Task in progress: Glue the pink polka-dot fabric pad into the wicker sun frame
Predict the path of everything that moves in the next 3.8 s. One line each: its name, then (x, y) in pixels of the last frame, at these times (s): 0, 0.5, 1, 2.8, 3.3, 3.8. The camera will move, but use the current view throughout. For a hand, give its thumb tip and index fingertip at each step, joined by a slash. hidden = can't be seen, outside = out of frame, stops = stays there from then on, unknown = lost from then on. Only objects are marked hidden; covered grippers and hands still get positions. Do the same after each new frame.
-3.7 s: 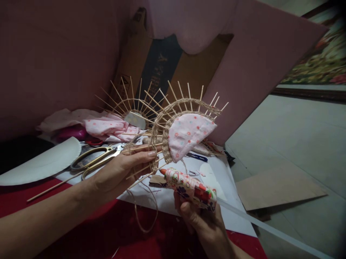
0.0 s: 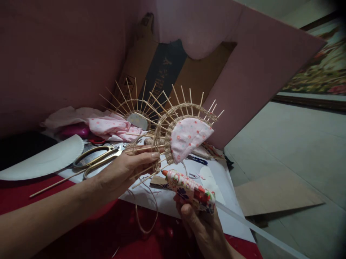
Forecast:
wicker sun frame with pink polka-dot pad: (179, 135) (179, 134) (180, 134) (180, 135) (180, 135) (174, 129)
left hand: (163, 157)/(169, 148) (162, 156)/(168, 150) (162, 156)/(168, 149) (162, 156)/(169, 149) (163, 157)/(167, 152) (158, 150)/(162, 143)
right hand: (183, 203)/(174, 195) (183, 207)/(177, 206) (183, 207)/(177, 197) (184, 208)/(179, 191) (183, 208)/(178, 193) unknown

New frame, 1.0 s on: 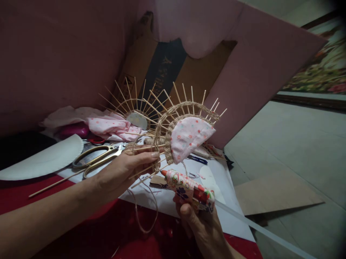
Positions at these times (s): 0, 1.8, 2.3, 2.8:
wicker sun frame with pink polka-dot pad: (180, 134) (179, 134) (180, 135) (173, 128)
left hand: (161, 155)/(168, 149) (162, 156)/(168, 149) (163, 156)/(167, 152) (158, 149)/(161, 143)

